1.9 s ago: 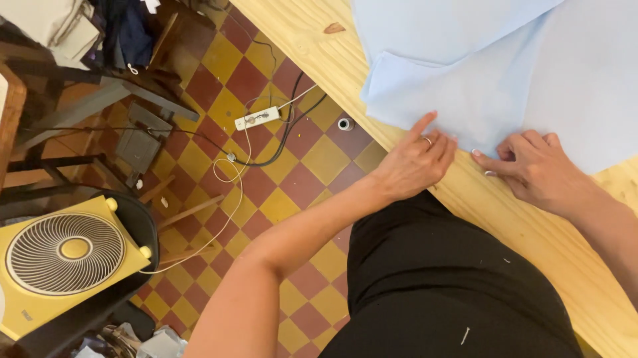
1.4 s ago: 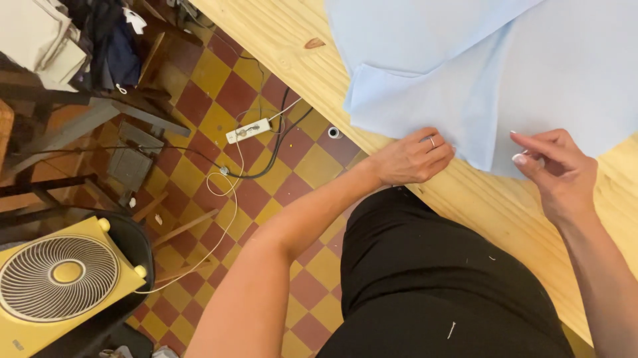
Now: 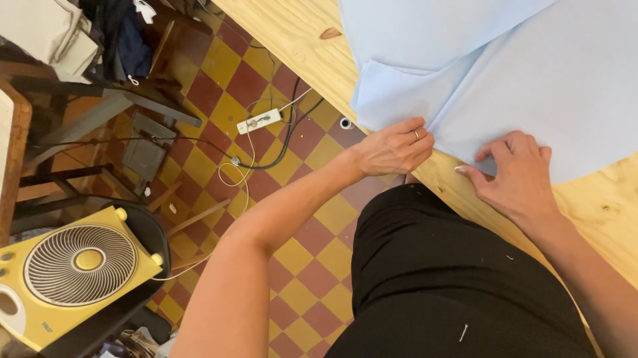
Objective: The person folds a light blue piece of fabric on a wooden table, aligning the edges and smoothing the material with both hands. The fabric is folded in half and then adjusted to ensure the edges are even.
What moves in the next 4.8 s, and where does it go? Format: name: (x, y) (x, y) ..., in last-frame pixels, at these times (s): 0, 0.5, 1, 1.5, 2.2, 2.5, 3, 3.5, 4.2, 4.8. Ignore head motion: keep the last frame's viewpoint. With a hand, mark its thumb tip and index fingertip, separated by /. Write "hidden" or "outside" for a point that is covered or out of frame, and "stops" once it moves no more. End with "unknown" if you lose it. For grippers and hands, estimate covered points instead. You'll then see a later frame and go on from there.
light blue fabric: (498, 60) (496, 59) (498, 59) (493, 64) (497, 64) (499, 61) (504, 64) (502, 65) (506, 59) (510, 8)
left hand: (430, 143)/(419, 146) (428, 143)/(416, 148) (427, 145)/(416, 149) (425, 146)/(412, 153) (444, 190)/(459, 171) (448, 184)/(447, 173) (454, 175)/(462, 163) (448, 175)/(464, 160) (459, 179)/(472, 163) (457, 185)/(464, 170)
right hand: (460, 171)/(480, 163) (470, 156)/(476, 158) (473, 153)/(468, 146) (486, 150)/(440, 149) (506, 169)/(461, 159) (491, 178)/(486, 153) (490, 170)/(497, 173) (495, 167)/(498, 167) (493, 159)/(503, 167) (489, 164)/(497, 166)

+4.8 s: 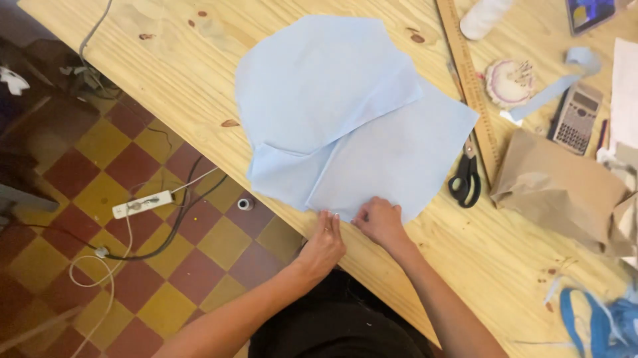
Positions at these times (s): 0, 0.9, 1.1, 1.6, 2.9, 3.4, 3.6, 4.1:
light blue fabric: (349, 119) (375, 142) (372, 148) (363, 159) (369, 172) (371, 173) stops
left hand: (335, 238)/(338, 226) (348, 230)/(353, 215) (348, 230)/(354, 215) (344, 233)/(353, 211) (355, 242)/(365, 219) (355, 244)/(364, 220) (356, 242)/(363, 219) (370, 247)/(376, 226)
right hand: (355, 221)/(361, 223) (374, 223)/(380, 218) (379, 220)/(379, 219) (396, 222)/(362, 221) (392, 226)/(387, 220) (398, 221)/(374, 229) (406, 224)/(367, 225) (391, 222)/(375, 224)

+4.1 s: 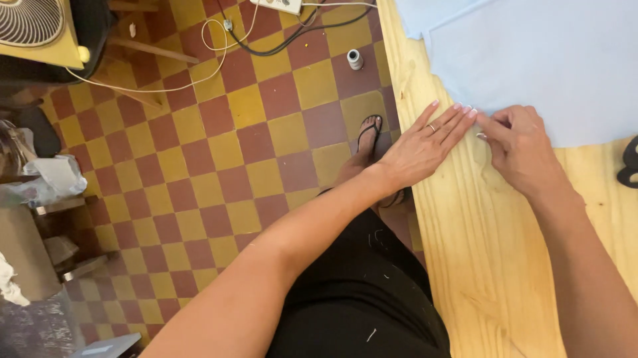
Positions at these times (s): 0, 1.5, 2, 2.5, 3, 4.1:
light blue fabric: (533, 48) (533, 47) (532, 51) (528, 55) (537, 52) (510, 63)
left hand: (443, 138)/(472, 116) (461, 104)/(474, 116) (479, 125)/(462, 124) (491, 130)/(467, 112) (460, 122)/(475, 134) (420, 114)/(413, 116)
right hand: (491, 131)/(472, 115) (509, 134)/(503, 114) (501, 134)/(503, 120) (496, 134)/(511, 134) (496, 137)/(510, 133) (471, 155)/(470, 154)

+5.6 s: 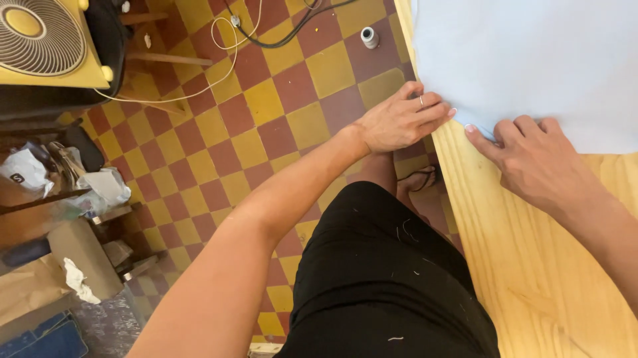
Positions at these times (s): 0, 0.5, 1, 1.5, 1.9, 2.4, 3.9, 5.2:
light blue fabric: (533, 50) (537, 53) (538, 55) (532, 60) (531, 58) (542, 52) (555, 61) (562, 67)
left hand: (440, 116)/(453, 109) (446, 143)/(467, 130) (472, 124)/(465, 123) (474, 126)/(461, 125) (482, 132)/(466, 109) (495, 133)/(478, 98) (492, 132)/(475, 117) (559, 199)/(528, 138)
right hand: (515, 153)/(473, 129) (514, 143)/(516, 141) (501, 142)/(512, 139) (502, 134)/(510, 137) (501, 134)/(519, 145) (521, 146)/(540, 130) (570, 153)/(514, 140) (565, 142)/(568, 131)

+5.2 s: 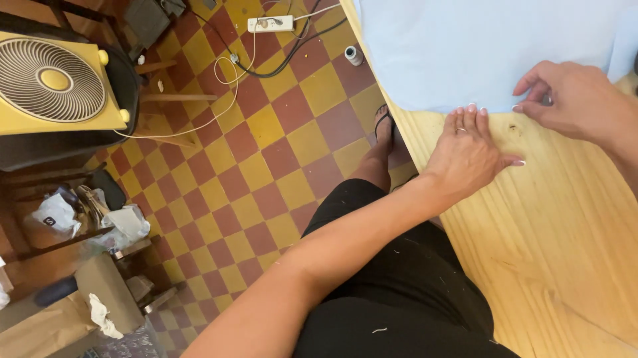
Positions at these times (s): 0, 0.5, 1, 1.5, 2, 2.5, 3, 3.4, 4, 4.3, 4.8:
light blue fabric: (498, 40) (497, 34) (497, 13) (487, 6) (450, 22) (435, 36) (437, 33) (436, 34) (439, 39) stops
left hand: (520, 160)/(481, 108) (537, 164)/(503, 110) (453, 135)/(481, 110) (386, 63)/(395, 67) (367, 86)/(374, 93) (400, 93)/(395, 92) (389, 81)/(395, 89) (390, 80)/(398, 86) (406, 87)/(402, 83) (412, 116)/(423, 103) (438, 138)/(420, 101)
right hand: (519, 108)/(521, 98) (521, 102)/(525, 90) (551, 110)/(556, 87) (546, 106)/(554, 106) (473, 127)/(480, 115) (433, 100)/(434, 106) (428, 100)/(432, 100) (436, 99)/(437, 96) (439, 105)/(444, 99) (437, 100)/(444, 98) (457, 107)/(464, 105)

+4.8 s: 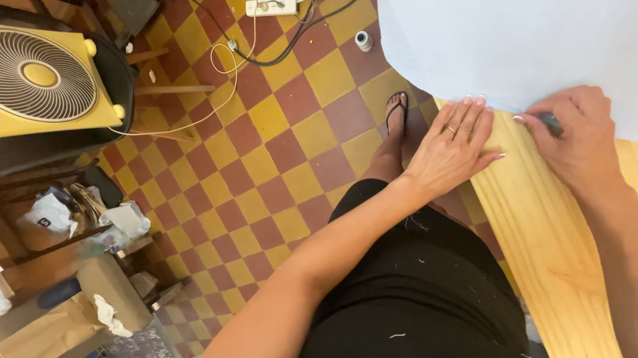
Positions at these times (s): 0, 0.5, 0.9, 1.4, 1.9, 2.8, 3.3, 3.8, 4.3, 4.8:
light blue fabric: (512, 44) (513, 46) (519, 44) (530, 45) (532, 44) (531, 35) outside outside outside outside
left hand: (507, 153)/(489, 112) (516, 153)/(495, 104) (520, 173)/(525, 100) (517, 174)/(542, 106) (515, 174)/(548, 106) (506, 170)/(555, 109) (519, 101)/(559, 117) (524, 91)/(554, 114) (539, 99)/(613, 129) (532, 100)/(612, 132)
right hand: (522, 115)/(532, 113) (518, 105)/(536, 115) (538, 111)/(564, 112) (592, 115)/(598, 119) (603, 112)/(610, 118) (624, 121)/outside (615, 130)/outside (613, 131)/outside (628, 131)/outside (606, 192)/outside

